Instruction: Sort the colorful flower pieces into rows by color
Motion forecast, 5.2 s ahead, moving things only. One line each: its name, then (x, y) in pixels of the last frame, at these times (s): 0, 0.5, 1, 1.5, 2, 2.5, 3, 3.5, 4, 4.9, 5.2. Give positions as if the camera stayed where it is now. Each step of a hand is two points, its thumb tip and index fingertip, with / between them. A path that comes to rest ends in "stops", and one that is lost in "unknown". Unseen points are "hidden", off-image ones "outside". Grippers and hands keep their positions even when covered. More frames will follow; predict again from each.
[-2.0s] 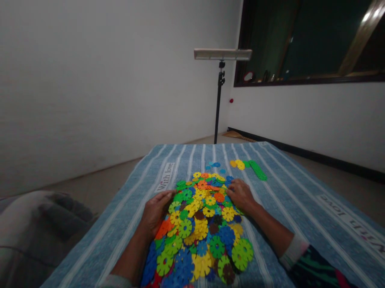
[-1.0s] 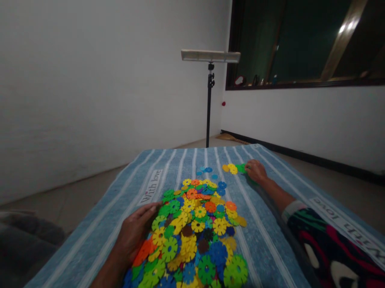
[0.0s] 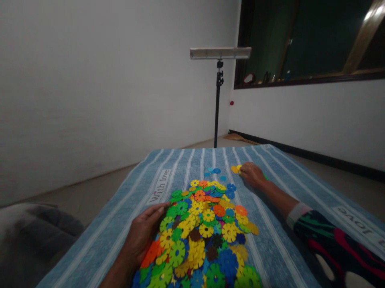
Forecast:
green flower piece: hidden hidden (209, 184) (250, 169) (250, 169) (250, 170) hidden hidden hidden hidden hidden
green flower piece: hidden hidden hidden hidden hidden hidden hidden (185, 219) (187, 216) (210, 190) (248, 172)
right hand: (242, 172)/(241, 175) (212, 185)/(212, 189) (207, 190)/(210, 193) (246, 168)/(246, 170) (249, 169)/(251, 170) (251, 172)/(248, 172) (221, 196)/(223, 202) (186, 221)/(191, 223) (192, 220)/(193, 224) (211, 191)/(212, 197) (247, 170)/(247, 176)

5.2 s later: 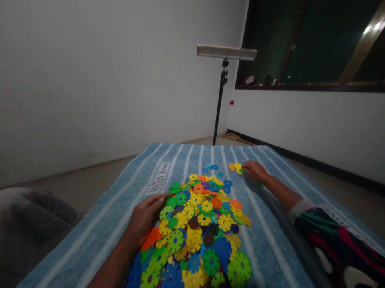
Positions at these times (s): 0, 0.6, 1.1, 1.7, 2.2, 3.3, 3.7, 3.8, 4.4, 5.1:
green flower piece: hidden hidden hidden (172, 208) (215, 183) (248, 169) (247, 168) (245, 168) hidden hidden
right hand: (243, 168)/(243, 174) (251, 168)/(250, 172) (224, 182)/(226, 187) (173, 229)/(176, 226) (212, 187)/(209, 191) (250, 169)/(247, 169) (246, 171)/(244, 170) (243, 171)/(242, 170) (238, 171)/(236, 172) (258, 161)/(258, 160)

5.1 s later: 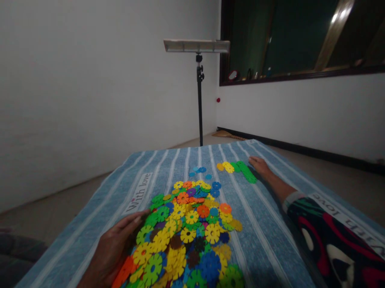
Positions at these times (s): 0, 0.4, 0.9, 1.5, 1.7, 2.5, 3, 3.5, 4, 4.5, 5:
right hand: (247, 158)/(247, 156) (242, 157)/(241, 156) (240, 156)/(238, 155) (241, 156)/(237, 156) (243, 156)/(239, 156) (249, 158)/(245, 160) (231, 196)/(227, 196) (217, 225)/(212, 228) (214, 236)/(212, 245) (227, 222)/(218, 221) (222, 230)/(214, 228)

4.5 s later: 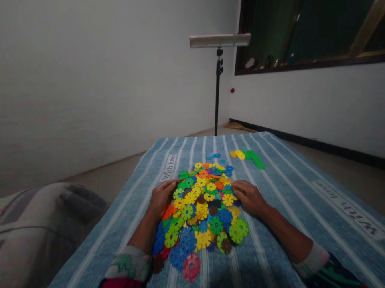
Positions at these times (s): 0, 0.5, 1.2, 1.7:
green flower piece: hidden hidden (224, 189) (264, 164)
right hand: (236, 191)/(229, 190) (232, 196)/(225, 195) (226, 189)/(225, 195) (266, 161)/(261, 162)

